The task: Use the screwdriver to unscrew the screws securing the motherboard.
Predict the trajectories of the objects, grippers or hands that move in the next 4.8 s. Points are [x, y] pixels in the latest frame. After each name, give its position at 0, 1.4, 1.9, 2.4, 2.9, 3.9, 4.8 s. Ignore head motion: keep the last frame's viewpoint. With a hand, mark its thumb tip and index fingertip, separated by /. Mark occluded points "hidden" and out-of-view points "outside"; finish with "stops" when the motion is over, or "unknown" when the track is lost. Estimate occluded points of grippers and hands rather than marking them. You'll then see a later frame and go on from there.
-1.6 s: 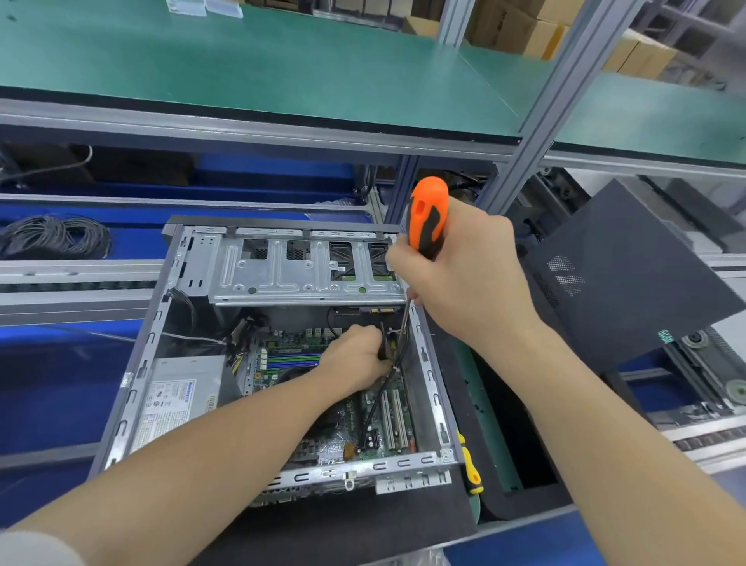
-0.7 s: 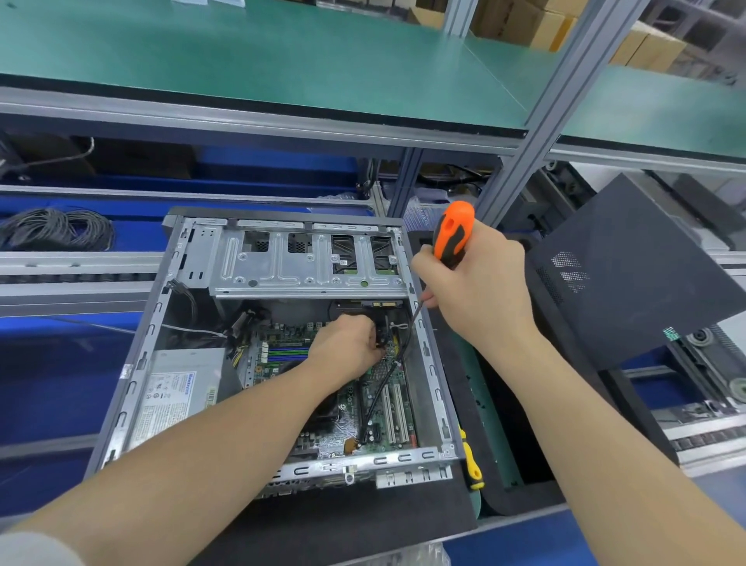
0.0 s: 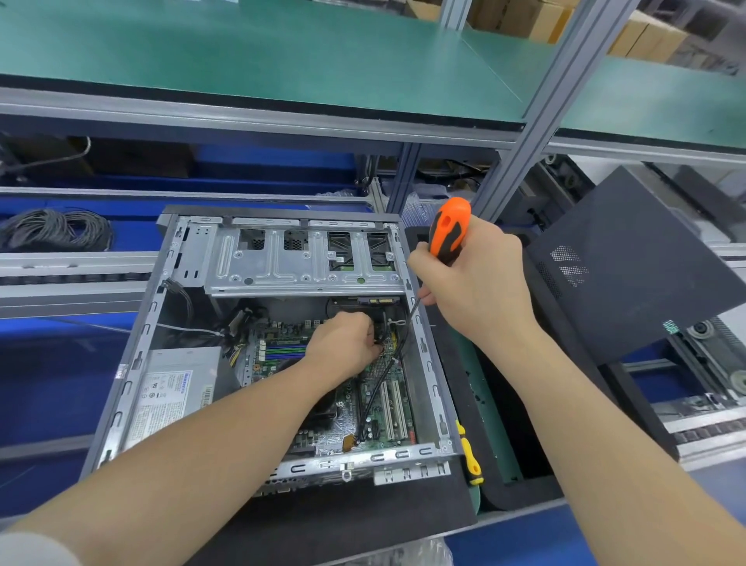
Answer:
orange and black screwdriver: [438, 263] [420, 275] [408, 270] [416, 258] [425, 256] [422, 259] [422, 250]
left hand: [378, 344]/[363, 348] [424, 295]/[441, 318] [434, 294]/[430, 299] [422, 277]/[388, 273] [451, 268]/[436, 270] [453, 279]/[401, 276] [444, 275]/[435, 274]
right hand: [427, 247]/[455, 263] [416, 208]/[426, 200] [402, 249]/[402, 253] [405, 269]/[399, 256] [415, 214]/[445, 215] [404, 209]/[437, 217] [442, 240]/[426, 262]

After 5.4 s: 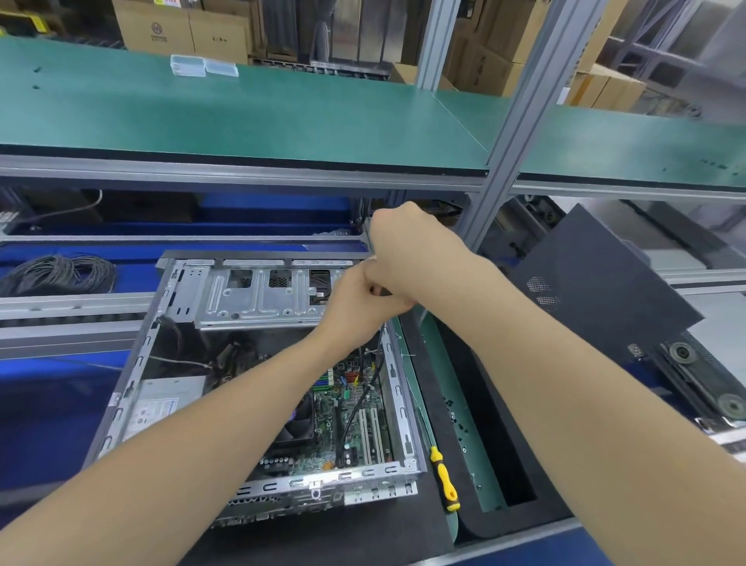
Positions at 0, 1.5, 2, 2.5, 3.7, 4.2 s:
orange and black screwdriver: [379, 291] [387, 288] [384, 281] [382, 274] [372, 269] [376, 275]
black cable with orange connector: [354, 411] [354, 411] [354, 411] [354, 411] [354, 411] [369, 408]
left hand: [410, 301]/[382, 300] [402, 313]/[409, 305] [405, 310]/[379, 303] [407, 307]/[372, 310] [346, 368]/[355, 375] [381, 399]/[352, 393]
right hand: [385, 252]/[391, 251] [397, 284]/[377, 290] [368, 254]/[377, 253] [378, 275]/[374, 270] [352, 251]/[377, 269] [358, 255]/[382, 275]

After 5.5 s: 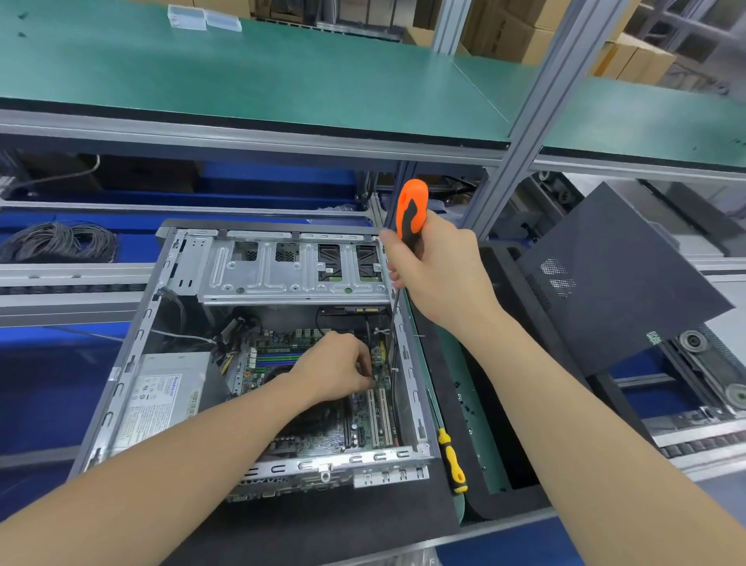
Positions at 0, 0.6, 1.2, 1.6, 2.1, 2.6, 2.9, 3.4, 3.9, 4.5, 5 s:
orange and black screwdriver: [404, 247] [410, 252] [410, 257] [394, 262] [401, 278] [387, 263] [390, 267] [396, 268] [404, 269] [397, 262] [413, 233]
left hand: [375, 382]/[366, 377] [346, 366]/[365, 370] [350, 364]/[367, 370] [377, 298]/[390, 287] [410, 306]/[411, 308] [394, 317]/[380, 317] [403, 315]/[386, 315] [390, 303]/[404, 309] [401, 303]/[400, 313] [371, 323]/[377, 315] [365, 363]/[365, 349]
right hand: [389, 226]/[411, 249] [396, 228]/[412, 253] [392, 237]/[410, 259] [385, 268]/[389, 249] [365, 236]/[415, 246] [386, 268]/[381, 257] [366, 273]/[382, 258] [392, 278]/[385, 253] [378, 251]/[409, 263] [390, 261]/[391, 241] [403, 231]/[407, 211]

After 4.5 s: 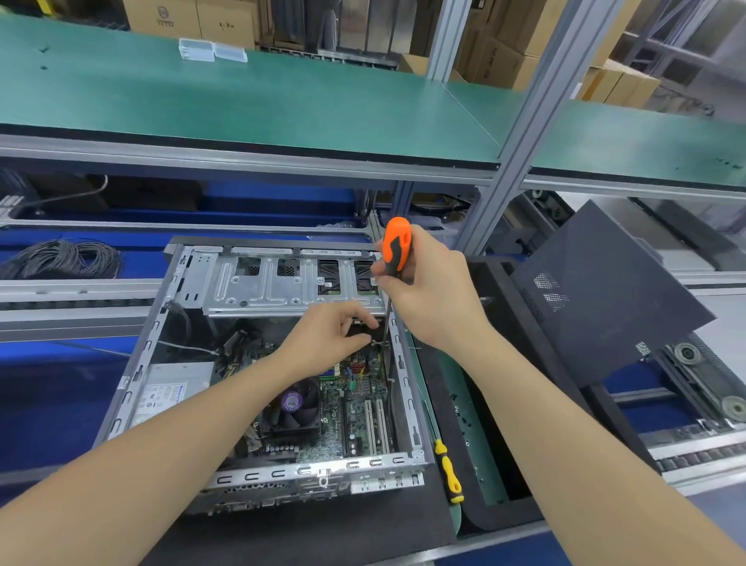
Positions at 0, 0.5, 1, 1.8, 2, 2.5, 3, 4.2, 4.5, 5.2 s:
orange and black screwdriver: [392, 275] [405, 248] [416, 234] [347, 293] [344, 296] [337, 310] [335, 314] [343, 322] stops
left hand: [368, 334]/[373, 326] [362, 373]/[362, 360] [366, 381]/[354, 377] [351, 353]/[356, 365] [353, 356]/[347, 373] [348, 370]/[346, 382] [350, 372]/[346, 382] [359, 377]/[358, 389] stops
right hand: [385, 274]/[386, 256] [396, 246]/[399, 228] [404, 240]/[410, 209] [335, 273]/[343, 264] [335, 276]/[339, 266] [328, 288]/[330, 275] [328, 295]/[323, 278] [338, 300]/[309, 279] stops

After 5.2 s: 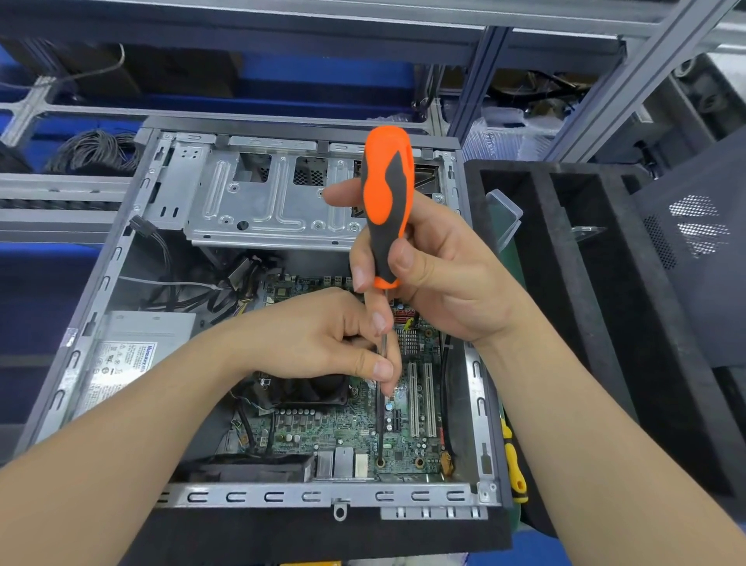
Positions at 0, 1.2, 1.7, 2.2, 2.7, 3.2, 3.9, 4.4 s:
orange and black screwdriver: [385, 280] [399, 350] [484, 434] [497, 431] [484, 441] [433, 445] [457, 431] [476, 430]
left hand: [402, 367]/[398, 385] [408, 392]/[362, 407] [491, 469]/[434, 466] [466, 406]/[473, 419] [484, 440]/[475, 428] [459, 503]/[357, 414] [406, 393]/[500, 463] [488, 410]/[540, 411]
right hand: [373, 244]/[326, 199] [394, 347]/[332, 312] [375, 323]/[510, 309] [461, 359]/[584, 383] [446, 441]/[526, 435] [446, 308]/[421, 293] [396, 383]/[466, 385] [429, 327]/[554, 348]

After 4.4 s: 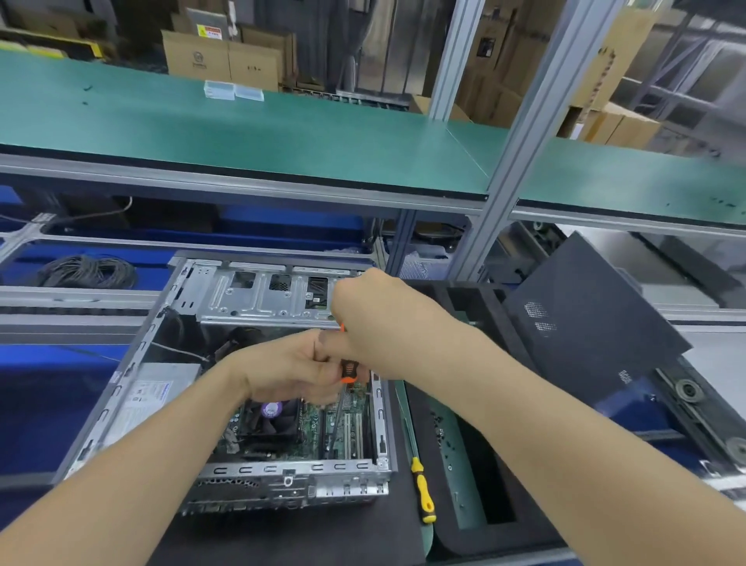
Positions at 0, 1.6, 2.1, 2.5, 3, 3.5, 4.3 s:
orange and black screwdriver: [349, 373] [333, 348] [337, 359] [319, 328] [341, 371] [337, 357] [330, 334]
left hand: [355, 367]/[382, 374] [350, 389]/[355, 378] [341, 396]/[314, 390] [349, 390]/[357, 365] [334, 380]/[309, 380] [349, 383]/[354, 363] [358, 386]/[354, 368]
right hand: [329, 330]/[362, 324] [319, 355]/[327, 352] [328, 362]/[317, 362] unknown

